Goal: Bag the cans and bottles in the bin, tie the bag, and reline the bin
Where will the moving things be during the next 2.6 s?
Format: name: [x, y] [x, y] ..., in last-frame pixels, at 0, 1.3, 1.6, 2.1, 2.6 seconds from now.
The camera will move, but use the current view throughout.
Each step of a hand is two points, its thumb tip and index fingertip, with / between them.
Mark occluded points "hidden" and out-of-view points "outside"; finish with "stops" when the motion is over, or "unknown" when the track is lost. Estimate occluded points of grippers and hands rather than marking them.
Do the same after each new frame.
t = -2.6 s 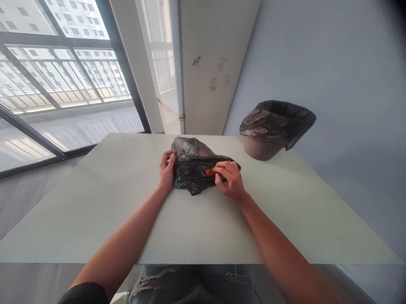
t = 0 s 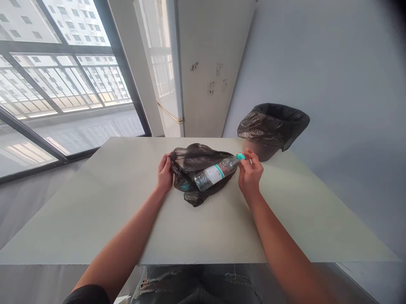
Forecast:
clear bottle with teal cap: [216, 174] [123, 152] [127, 150] stops
left hand: [170, 157]/[175, 158] [140, 160]/[128, 157] [144, 161]/[133, 158] [181, 180]/[175, 185] [177, 183]/[176, 179]
right hand: [241, 158]/[241, 154] [201, 184]/[193, 185] [197, 187]/[197, 188] [198, 190]/[184, 188] [197, 189]/[194, 180]

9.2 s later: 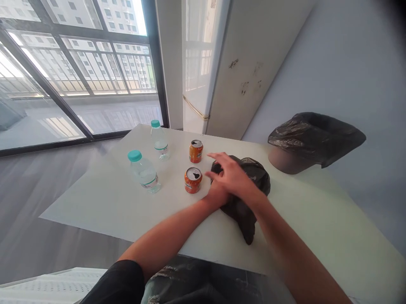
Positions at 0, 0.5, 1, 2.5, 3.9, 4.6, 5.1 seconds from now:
black plastic bag: hidden [242, 199] [242, 200] [252, 226] [244, 191] [255, 186] [242, 186]
right hand: [208, 172]/[206, 158] [245, 190]/[250, 196] [247, 192]/[256, 195] [245, 187]/[244, 186] [283, 160]/[284, 160] [286, 157]/[281, 168] [243, 169]/[248, 178]

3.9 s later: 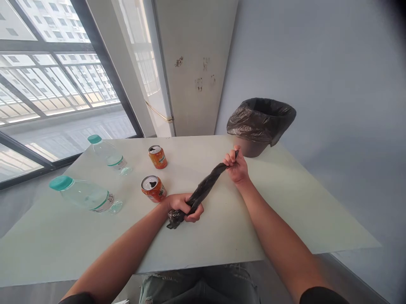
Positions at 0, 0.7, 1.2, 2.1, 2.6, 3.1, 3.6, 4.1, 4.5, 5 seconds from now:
black plastic bag: [203, 189] [213, 182] [202, 184] [206, 185] [201, 188] [198, 198] [204, 186] [208, 186] [211, 177] [205, 170]
left hand: [193, 216]/[190, 216] [203, 202]/[207, 198] [199, 176]/[214, 200] [204, 198]/[205, 195] [207, 190]/[212, 190] [207, 195]/[210, 193] [210, 189]/[204, 194] [207, 182]/[204, 194] [209, 186]/[204, 194] [199, 175]/[198, 184]
right hand: [236, 150]/[237, 150] [234, 148]/[234, 158] [202, 167]/[209, 175] [214, 157]/[213, 168] [203, 164]/[211, 178] [198, 172]/[205, 185] [212, 159]/[215, 168] [211, 158]/[215, 168] [209, 159]/[214, 170] [209, 160]/[207, 163]

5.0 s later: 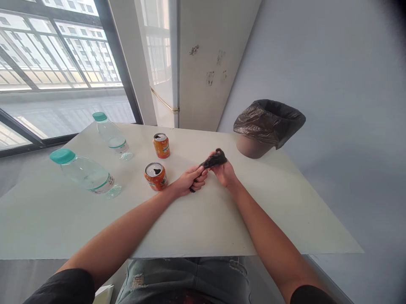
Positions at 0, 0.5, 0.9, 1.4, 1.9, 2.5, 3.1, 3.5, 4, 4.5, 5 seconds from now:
black plastic bag: [211, 163] [211, 168] [216, 168] [206, 174] [207, 169] [208, 162] [207, 166] [204, 165] [201, 165] [204, 167] [208, 165]
left hand: [205, 167]/[201, 176] [211, 173]/[206, 182] [213, 174]/[211, 182] [204, 164]/[214, 181] [207, 165]/[206, 175] [200, 160]/[198, 171] [204, 164]/[203, 170] [207, 168]/[202, 158] [205, 169]/[202, 159] [204, 172]/[203, 163] [203, 168]/[202, 165]
right hand: [216, 153]/[213, 156] [209, 158]/[204, 163] [216, 152]/[216, 159] [212, 172]/[207, 175] [211, 163]/[210, 161] [210, 157]/[214, 162] [207, 161]/[209, 166] [206, 162]/[209, 162] [209, 164]/[208, 161] [211, 169]/[210, 163] [217, 170]/[214, 163]

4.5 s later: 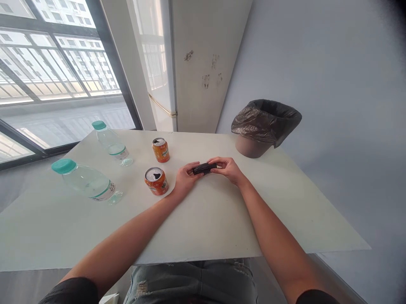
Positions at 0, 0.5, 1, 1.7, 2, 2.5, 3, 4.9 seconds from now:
black plastic bag: [204, 169] [207, 167] [240, 163] [286, 194] [284, 194] [291, 195] [295, 199] [300, 205]
right hand: [211, 171]/[209, 165] [216, 171]/[214, 165] [250, 169]/[252, 164] [285, 195]/[282, 183] [278, 196]/[277, 184] [294, 197]/[292, 187] [310, 199]/[302, 199] [312, 206]/[315, 197]

